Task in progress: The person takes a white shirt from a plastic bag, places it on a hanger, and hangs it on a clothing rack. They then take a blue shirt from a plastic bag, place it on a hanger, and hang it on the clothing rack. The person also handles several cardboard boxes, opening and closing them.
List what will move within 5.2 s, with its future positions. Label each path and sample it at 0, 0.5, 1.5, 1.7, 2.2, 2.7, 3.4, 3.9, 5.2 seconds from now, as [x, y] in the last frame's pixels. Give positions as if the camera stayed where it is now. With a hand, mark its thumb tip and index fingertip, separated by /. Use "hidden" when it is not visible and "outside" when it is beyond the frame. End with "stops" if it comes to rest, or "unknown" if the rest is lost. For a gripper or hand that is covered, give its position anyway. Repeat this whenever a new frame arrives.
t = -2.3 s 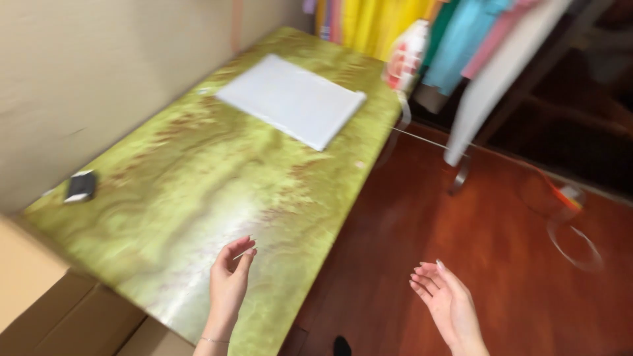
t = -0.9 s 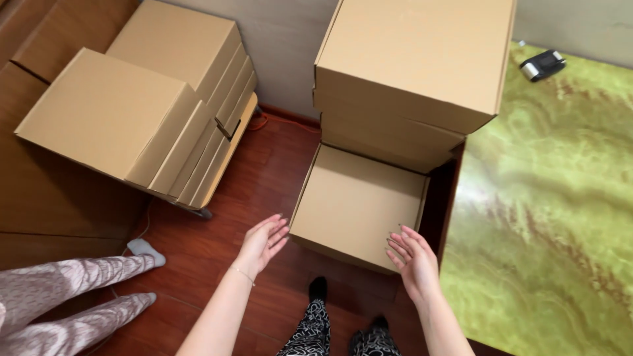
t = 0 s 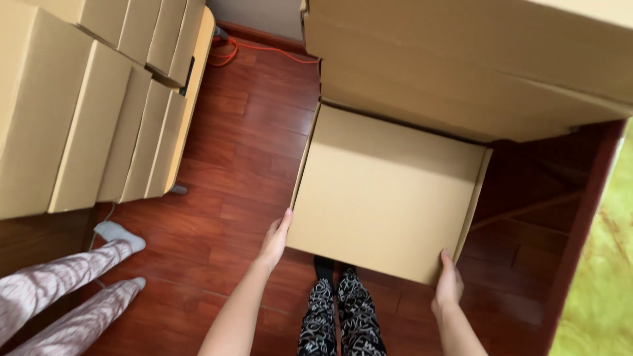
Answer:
brown cardboard box: [388, 193] [381, 200] [146, 253] [80, 208] outside outside outside outside outside
left hand: [289, 210]/[292, 216] [287, 211]/[286, 220] outside/[58, 345] outside outside/[254, 344] outside outside/[618, 304] outside outside
right hand: [443, 251]/[447, 261] [442, 262]/[437, 266] outside/[377, 283] outside/[483, 293] outside outside outside outside outside

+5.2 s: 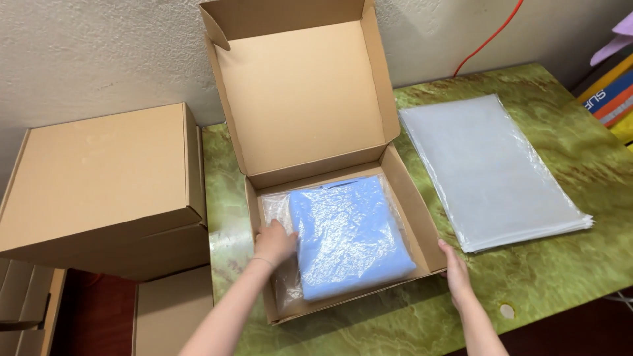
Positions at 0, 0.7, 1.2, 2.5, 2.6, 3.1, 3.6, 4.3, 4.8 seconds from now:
clear plastic zip bag: [334, 242] [333, 242] [349, 211] [404, 245] [419, 241] [523, 195] [498, 141] [480, 142] [495, 156]
light blue shirt: [348, 237] [347, 236] [361, 214] [417, 243] [432, 238] [543, 190] [514, 132] [490, 135] [496, 130]
left hand: [296, 232]/[276, 226] [296, 220]/[262, 215] [350, 187]/[360, 184] [330, 232]/[336, 230] [352, 231]/[347, 207] [476, 184]/[464, 162] [463, 139]/[452, 125] [430, 141]/[416, 139] [468, 202]/[469, 193]
right hand: [443, 243]/[438, 241] [429, 248]/[444, 244] [393, 240]/[362, 253] [473, 240]/[454, 236] [489, 236]/[470, 232] [617, 171]/[574, 182] [537, 134]/[530, 126] [522, 133]/[522, 125] [588, 197]/[589, 189]

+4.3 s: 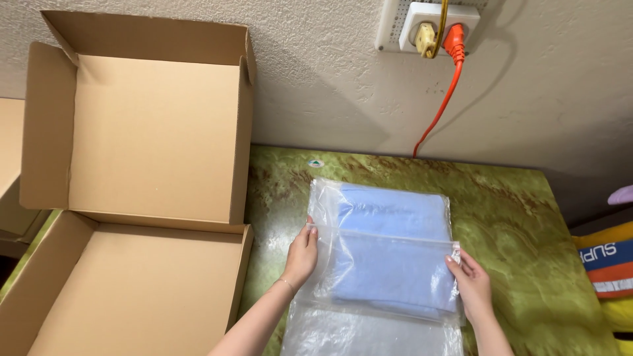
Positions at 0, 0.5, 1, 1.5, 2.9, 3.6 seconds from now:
clear plastic zip bag: [384, 252] [379, 285] [378, 302] [376, 301] [375, 296] [371, 306]
left hand: [313, 229]/[311, 219] [278, 343]/[291, 329] outside outside outside outside
right hand: [446, 261]/[459, 248] outside outside outside outside outside

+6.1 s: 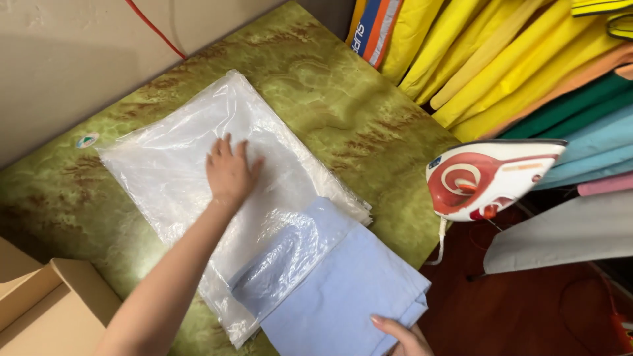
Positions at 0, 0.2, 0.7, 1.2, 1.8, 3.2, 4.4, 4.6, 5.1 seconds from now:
clear plastic zip bag: [237, 198] [231, 195] [238, 190] [246, 168] stops
light blue shirt: hidden [327, 290] [359, 310] [379, 237] [273, 204] [265, 197] [268, 194] [272, 200] [208, 247]
left hand: [260, 161]/[242, 143] [285, 214]/[263, 192] [287, 246]/[271, 214] [261, 231]/[285, 222] [236, 237]/[213, 245] [152, 184]/[129, 176] [227, 246]/[205, 248] [236, 243]/[220, 242] outside/[116, 333]

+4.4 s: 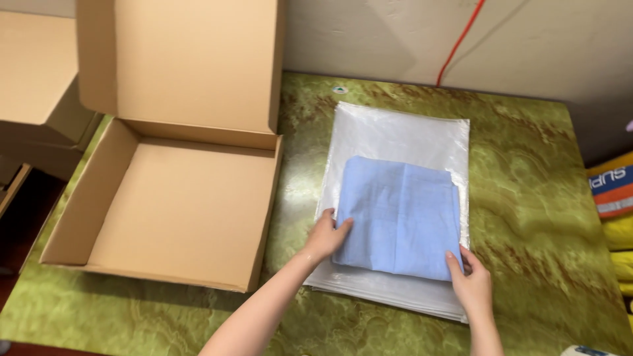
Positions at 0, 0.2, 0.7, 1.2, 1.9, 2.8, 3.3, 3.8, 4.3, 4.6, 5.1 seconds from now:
light blue shirt: [399, 218] [400, 224] [350, 208] [162, 270] outside outside outside outside outside hidden outside
left hand: [351, 220]/[333, 207] [364, 224]/[349, 213] [286, 233]/[283, 200] outside/[11, 344] outside unknown
right hand: [451, 256]/[459, 249] [446, 239]/[455, 241] [394, 236]/[398, 219] [212, 290]/[224, 257] outside outside unknown

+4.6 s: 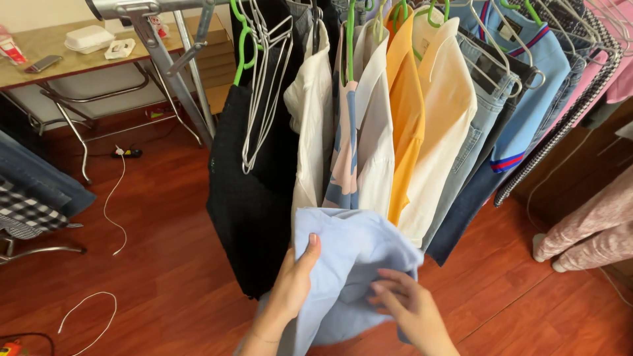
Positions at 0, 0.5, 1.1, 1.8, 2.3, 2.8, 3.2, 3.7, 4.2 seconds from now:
light blue shirt: [351, 277] [352, 275] [386, 281] [314, 278] [242, 314] [271, 304] [327, 284] [335, 285] [308, 272]
silver wire hanger: hidden hidden hidden hidden [265, 70] [300, 56] [431, 223] [444, 305] [397, 292]
left hand: [315, 232]/[334, 234] [338, 212]/[345, 232] [355, 293]/[345, 265] [235, 272]/[238, 265] [223, 282]/[215, 284] [243, 271]/[243, 272] [305, 250]/[302, 242] [329, 230]/[325, 229] [395, 300]/[384, 269]
right hand: [381, 286]/[382, 274] [379, 278]/[372, 276] [413, 230]/[397, 234] [375, 204]/[353, 199] [255, 104]/[267, 104] [310, 116]/[310, 97] [448, 253]/[436, 208] outside/[477, 344] [419, 340]/[400, 308]

